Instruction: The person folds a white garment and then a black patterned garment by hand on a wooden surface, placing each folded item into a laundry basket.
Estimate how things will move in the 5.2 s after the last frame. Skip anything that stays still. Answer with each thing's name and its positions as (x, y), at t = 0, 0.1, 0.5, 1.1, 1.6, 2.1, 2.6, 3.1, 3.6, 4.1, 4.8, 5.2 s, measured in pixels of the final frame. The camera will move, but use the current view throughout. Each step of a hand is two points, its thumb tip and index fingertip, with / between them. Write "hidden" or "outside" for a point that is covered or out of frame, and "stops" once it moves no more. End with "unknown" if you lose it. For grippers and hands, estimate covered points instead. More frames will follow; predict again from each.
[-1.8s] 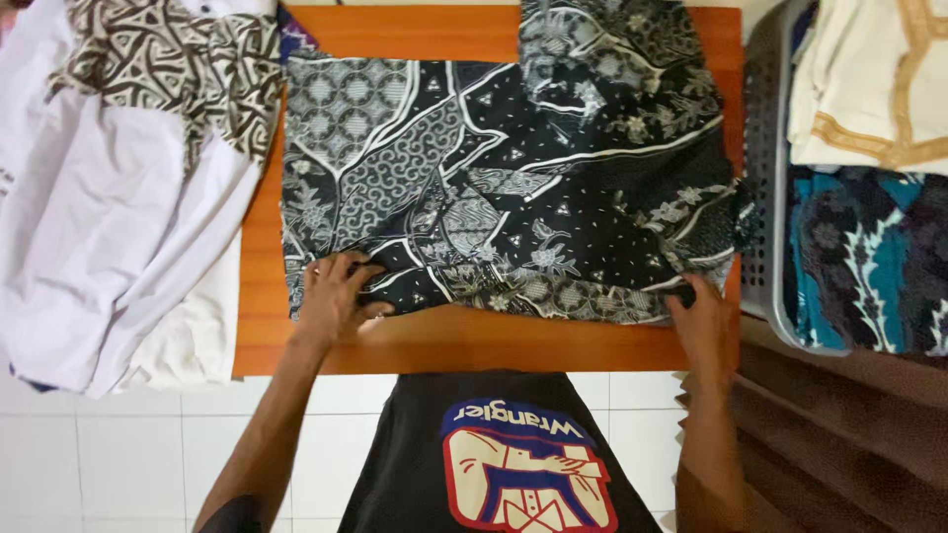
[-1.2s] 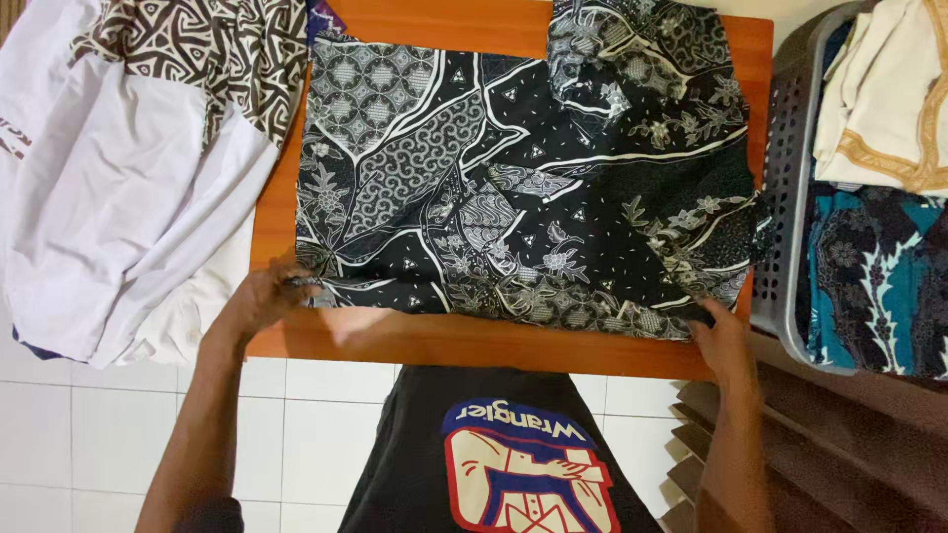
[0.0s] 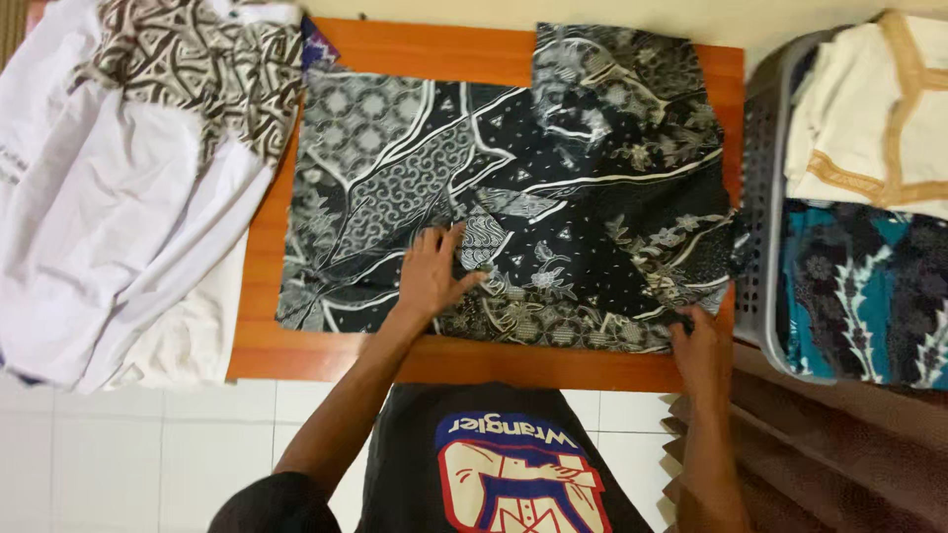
black and white patterned batik shirt: (511, 204) (507, 211) (508, 220) (505, 216) (505, 218) (497, 220) (493, 227) (500, 225) (499, 218) (499, 210) (494, 231) (491, 245)
left hand: (473, 273)/(452, 229) (465, 246)/(448, 234) (447, 244)/(438, 234) (353, 296)/(373, 282) (355, 288)/(359, 281) (380, 286)/(366, 260) (382, 313)/(346, 274) (321, 293)/(283, 265) (325, 115)/(327, 78) (321, 107)/(306, 84) (319, 206)/(308, 189) (317, 156)/(290, 152)
right hand: (675, 324)/(683, 312) (668, 326)/(677, 310) (672, 321)/(683, 311) (678, 343)/(674, 321) (608, 316)/(641, 294) (594, 297)/(611, 281) (544, 316)/(569, 275) (572, 278)/(589, 248) (590, 84)/(581, 38) (754, 19)/(762, 6) (750, 177)/(729, 161) (645, 150)/(685, 146)

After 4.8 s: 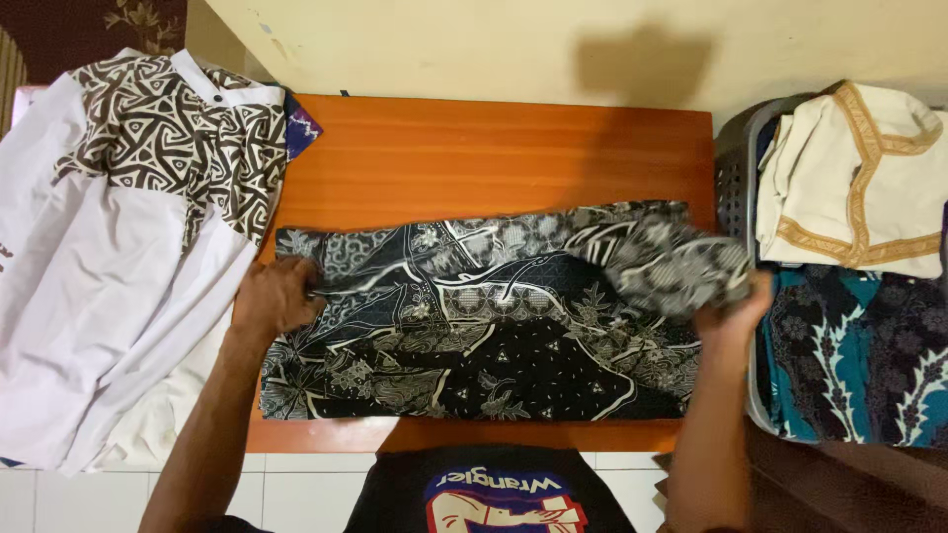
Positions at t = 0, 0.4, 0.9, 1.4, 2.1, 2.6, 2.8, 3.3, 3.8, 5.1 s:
left hand: (319, 292)/(309, 276) (318, 234)/(291, 231) (318, 259)/(267, 259) (284, 219)/(261, 224) (287, 206)/(278, 197) (384, 235)/(370, 205) (541, 300)/(532, 261) (591, 303)/(581, 300) (481, 287)/(461, 290) (386, 237)/(379, 229)
right hand: (751, 269)/(728, 249) (644, 233)/(684, 228) (655, 246)/(675, 235) (658, 250)/(686, 246) (661, 253)/(680, 256) (664, 276)/(700, 265) (640, 301)/(665, 294) (654, 288)/(643, 276) (614, 296)/(633, 274) (628, 223)/(631, 224)

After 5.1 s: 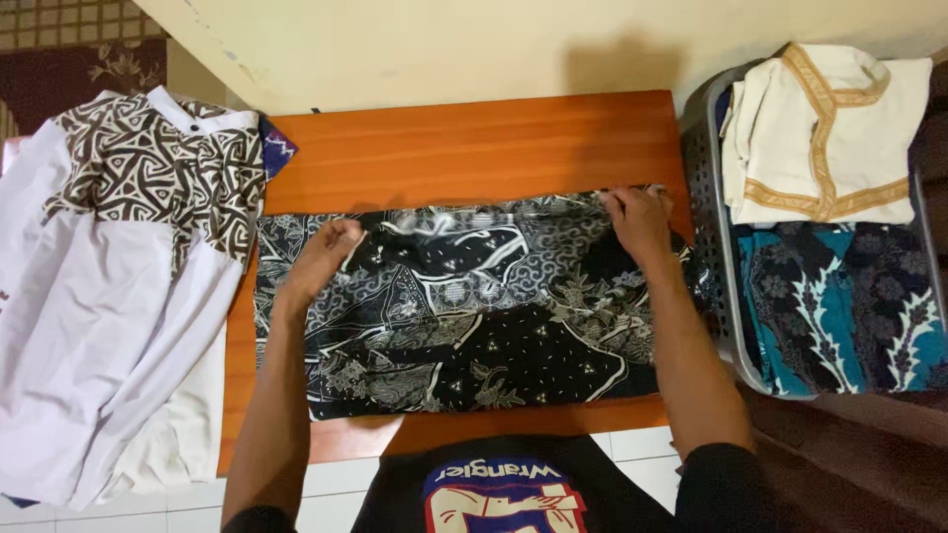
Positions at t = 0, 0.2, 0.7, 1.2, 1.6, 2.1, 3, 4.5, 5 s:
black and white patterned batik shirt: (474, 305) (477, 299) (475, 300) (474, 304) (468, 310) (480, 289) (449, 295) (429, 293) (434, 290)
left hand: (362, 231)/(357, 225) (373, 252)/(355, 227) (349, 249)/(355, 253) (354, 236)/(314, 215) (341, 233)/(321, 211) (351, 232)/(318, 201) (349, 316)/(314, 281) (650, 233)/(654, 220) (661, 241)/(673, 214)
right hand: (603, 195)/(606, 196) (595, 201)/(608, 185) (635, 193)/(634, 200) (578, 212)/(592, 182) (549, 236)/(580, 203) (538, 225)/(563, 189) (592, 308)/(621, 277) (685, 294)/(690, 305) (698, 302)/(696, 305)

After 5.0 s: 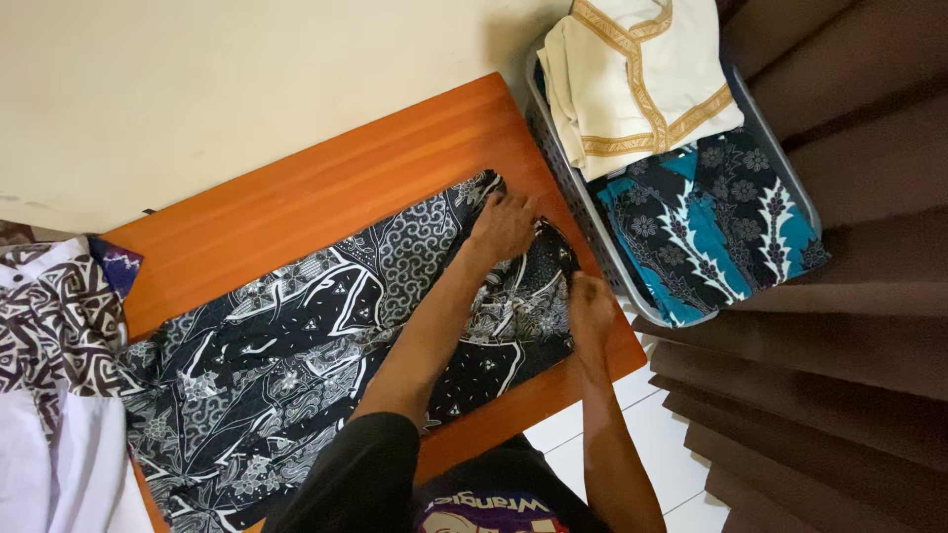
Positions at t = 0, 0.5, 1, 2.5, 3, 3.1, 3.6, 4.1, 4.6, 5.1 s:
black and white patterned batik shirt: (353, 348) (350, 350) (349, 349) (383, 344) (383, 344) (383, 344) (407, 333) (406, 313) (449, 300) (444, 310)
left hand: (530, 227)/(531, 199) (524, 228)/(530, 208) (538, 229)/(546, 201) (281, 384)/(244, 359) (148, 498)/(98, 518) (163, 508)/outside (172, 521)/(163, 525) (270, 475)/(247, 454) (405, 415)/(396, 392) (404, 440)/(388, 407)
right hand: (581, 272)/(583, 275) (568, 283)/(579, 286) (560, 269)/(574, 256) (387, 342)/(387, 302) (282, 365)/(279, 329) (214, 378)/(204, 350) (174, 352)/(164, 348) (210, 282)/(197, 287) (335, 251)/(337, 253) (312, 326)/(315, 321)

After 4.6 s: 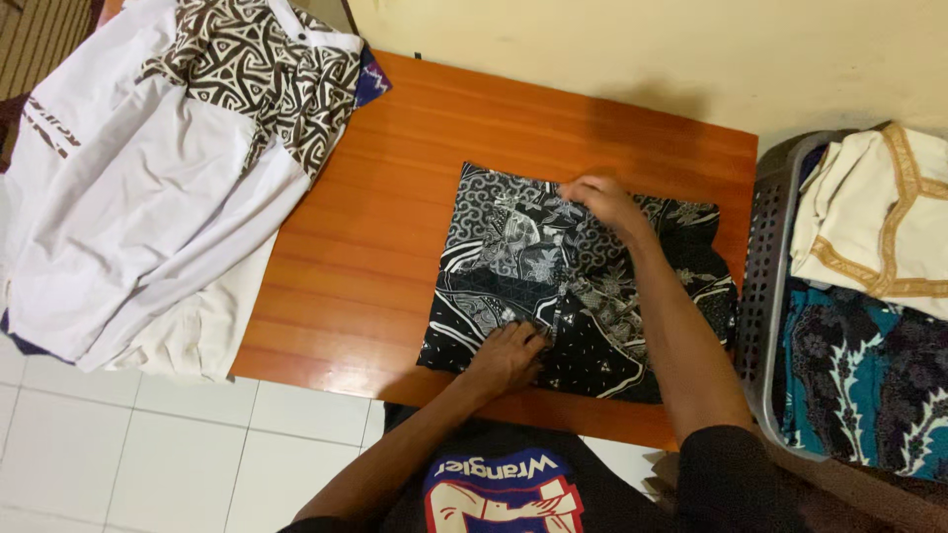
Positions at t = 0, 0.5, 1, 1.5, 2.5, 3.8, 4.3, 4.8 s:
black and white patterned batik shirt: (578, 289) (576, 295) (581, 279) (578, 276) (585, 290) (545, 273) (514, 249) (533, 260)
left hand: (539, 365)/(544, 342) (544, 387)/(547, 352) (521, 304)/(521, 282) (508, 307)/(511, 282) (524, 336)/(511, 296) (424, 292)/(410, 269) (556, 323)/(553, 279) (605, 339)/(607, 300)
right hand: (569, 193)/(563, 195) (513, 243)/(514, 239) (567, 213)/(596, 190) (537, 201)/(549, 169) (464, 200)/(473, 163) (406, 198)/(423, 170) (546, 189)/(538, 172) (598, 216)/(593, 207)

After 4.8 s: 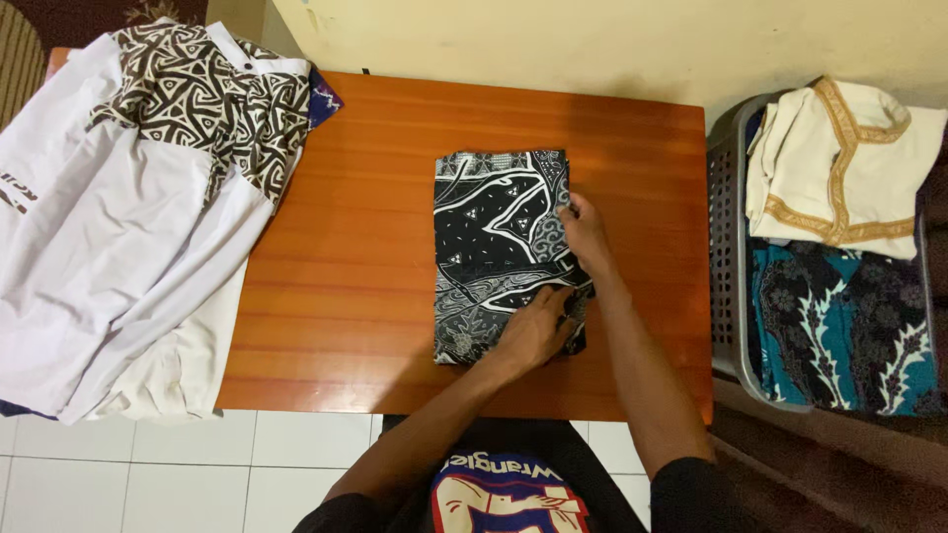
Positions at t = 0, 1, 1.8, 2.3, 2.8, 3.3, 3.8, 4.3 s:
black and white patterned batik shirt: (507, 258) (515, 260) (526, 268) (547, 219) (505, 270) stops
left hand: (572, 324)/(571, 286) (506, 231)/(498, 194) (486, 263)/(483, 257) (581, 281)/(599, 228) (493, 331)/(482, 296) (419, 286)/(389, 256) (470, 187)/(461, 174) (478, 203)/(466, 164)
right hand: (559, 207)/(554, 200) (539, 315)/(561, 284) (547, 274)/(581, 255) (545, 272)/(552, 271) (591, 318)/(611, 316) (593, 300)/(621, 289) (529, 187)/(535, 179) (490, 195)/(490, 174)

